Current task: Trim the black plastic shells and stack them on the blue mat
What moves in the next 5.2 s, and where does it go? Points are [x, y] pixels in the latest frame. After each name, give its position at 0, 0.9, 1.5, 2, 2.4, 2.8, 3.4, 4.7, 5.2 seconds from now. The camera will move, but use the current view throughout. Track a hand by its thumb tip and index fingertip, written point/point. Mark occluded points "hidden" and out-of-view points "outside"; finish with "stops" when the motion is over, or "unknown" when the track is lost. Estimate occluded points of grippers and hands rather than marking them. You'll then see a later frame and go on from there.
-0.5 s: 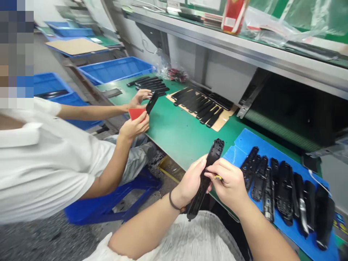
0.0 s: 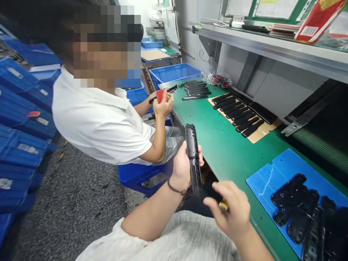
yellow-handled trimming knife: [223, 207] [221, 181] [225, 176] [266, 168] [269, 164] [263, 170] [253, 180] [234, 192] [231, 196]
long black plastic shell: [194, 159] [208, 160] [199, 160] [210, 174] [215, 180] [218, 179] [220, 171] [198, 154] [192, 151]
left hand: [187, 140]/[198, 146] [205, 156]/[211, 146] [204, 147]/[204, 152] [214, 158]/[213, 168] [220, 162]/[220, 175] [223, 158]/[222, 172] [221, 151]/[221, 165] [194, 135]/[200, 143] [187, 136]/[192, 142]
right hand: [206, 195]/[210, 182] [207, 176]/[205, 183] [215, 175]/[214, 170] [225, 166]/[236, 166] [225, 165]/[241, 166] [223, 171]/[237, 172] [214, 183]/[228, 184] [199, 193]/[211, 195] [209, 192]/[211, 166]

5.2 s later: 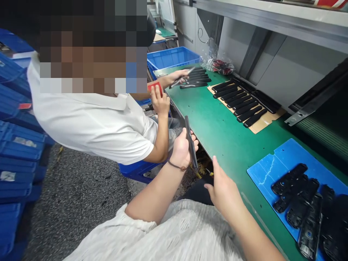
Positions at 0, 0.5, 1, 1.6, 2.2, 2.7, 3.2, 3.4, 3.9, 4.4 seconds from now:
yellow-handled trimming knife: [231, 188] [227, 193] [243, 194] [263, 195] [249, 181] [275, 183] [263, 187] [256, 191] [251, 195] [248, 197]
long black plastic shell: [191, 143] [213, 168] [218, 187] [224, 184] [222, 196] [228, 199] [229, 198] [228, 191] [227, 185] [224, 184]
left hand: [185, 127]/[191, 134] [208, 162]/[207, 153] [216, 173]/[210, 182] [217, 169]/[214, 181] [219, 169]/[217, 185] [223, 173]/[218, 189] [224, 165]/[221, 182] [224, 158]/[219, 175] [220, 153]/[221, 170] [220, 150]/[222, 166]
right hand: [209, 183]/[211, 158] [211, 188]/[214, 193] [206, 210]/[221, 195] [214, 194]/[226, 194] [235, 180]/[236, 176] [229, 182]/[243, 187] [220, 188]/[232, 188] [215, 197]/[227, 192] [214, 200]/[223, 198] [212, 199]/[222, 200]

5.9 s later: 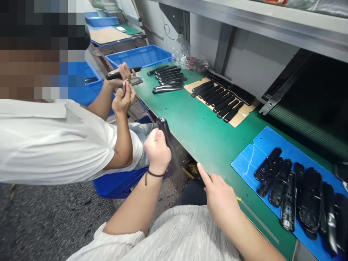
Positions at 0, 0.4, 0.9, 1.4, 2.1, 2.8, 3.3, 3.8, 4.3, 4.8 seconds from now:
yellow-handled trimming knife: [237, 199] [213, 182] [255, 174] [332, 125] [278, 184] [208, 191] [212, 196] [232, 181] [255, 163] [245, 170]
long black plastic shell: [170, 145] [191, 149] [199, 134] [211, 116] [196, 112] hidden hidden hidden hidden hidden
long black plastic shell: hidden hidden hidden [346, 117] [240, 184] [166, 166] [179, 168] [174, 179] [191, 194] [195, 190]
left hand: [159, 125]/[165, 137] [176, 124]/[186, 131] [199, 120]/[196, 123] [207, 114]/[204, 112] [245, 165]/[256, 177] [160, 149]/[170, 144] [171, 147]/[184, 142] [174, 160]/[187, 154] [198, 174]/[209, 170] [199, 168]/[210, 168]
right hand: [211, 187]/[199, 166] [202, 179]/[202, 183] [249, 177]/[248, 164] [331, 118]/[333, 117] [256, 175]/[258, 165] [194, 189]/[196, 175] [189, 212]/[183, 212] [209, 182]/[204, 177] [205, 182]/[224, 170] [202, 178]/[216, 173]

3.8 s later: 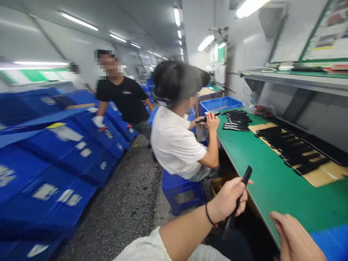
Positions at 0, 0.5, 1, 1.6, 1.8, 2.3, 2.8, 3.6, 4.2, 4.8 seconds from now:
yellow-handled trimming knife: [312, 240] outside [335, 236] [316, 248] [312, 250] [296, 258] [254, 232] [278, 237] [304, 243] outside
long black plastic shell: [238, 201] [252, 225] [257, 225] [261, 212] [261, 210] [251, 195] [233, 183] [247, 217] [251, 226] [262, 223]
left hand: [244, 183]/[251, 184] [264, 207]/[273, 213] [266, 202]/[275, 213] [267, 190]/[273, 193] [268, 189]/[274, 198] [255, 174]/[261, 175] [232, 166]/[236, 168] [248, 200]/[243, 211] [255, 208]/[248, 217] [262, 210]/[255, 228]
right hand: [273, 227]/[266, 218] [277, 217]/[298, 221] [272, 212]/[285, 220] [254, 227]/[269, 231] [254, 229]/[267, 234] [237, 239]/[255, 247] [248, 230]/[249, 211] [262, 234]/[259, 218] [246, 233]/[262, 242] [258, 228]/[270, 240]

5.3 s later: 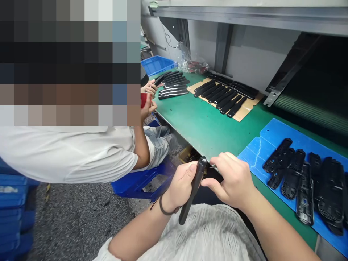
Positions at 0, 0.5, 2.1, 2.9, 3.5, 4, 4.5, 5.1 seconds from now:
yellow-handled trimming knife: [214, 166] [244, 165] [223, 184] [203, 174] [211, 186] [227, 187] [244, 188] [208, 188]
long black plastic shell: [193, 190] [196, 191] hidden [177, 157] [196, 183] [200, 190] [203, 184] [202, 190]
right hand: [201, 180]/[210, 169] [200, 173]/[215, 173] [183, 197]/[199, 194] [194, 183]/[195, 165] [205, 190]/[202, 184] [193, 205]/[209, 197] [198, 199]/[215, 198] [200, 206]/[213, 198]

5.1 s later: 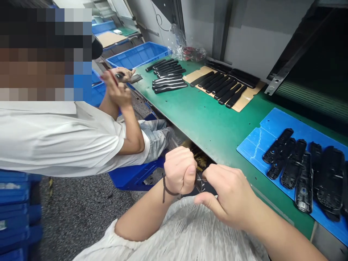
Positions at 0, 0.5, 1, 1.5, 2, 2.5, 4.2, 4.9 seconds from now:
yellow-handled trimming knife: [204, 181] [240, 174] [246, 175] [254, 177] [254, 168] [226, 171] outside [298, 166]
long black plastic shell: [198, 183] [201, 177] [205, 176] [209, 171] [214, 176] [208, 176] hidden [209, 112]
left hand: [194, 167]/[193, 174] [194, 161]/[193, 170] [203, 158]/[194, 172] [210, 157]/[199, 176] [213, 171]/[199, 179] [213, 161]/[203, 182] unknown
right hand: [194, 201]/[210, 191] [205, 191]/[213, 198] [199, 190]/[217, 186] [203, 182]/[221, 185] [211, 184]/[226, 179] [215, 178]/[223, 174] outside [262, 156]/[268, 147]

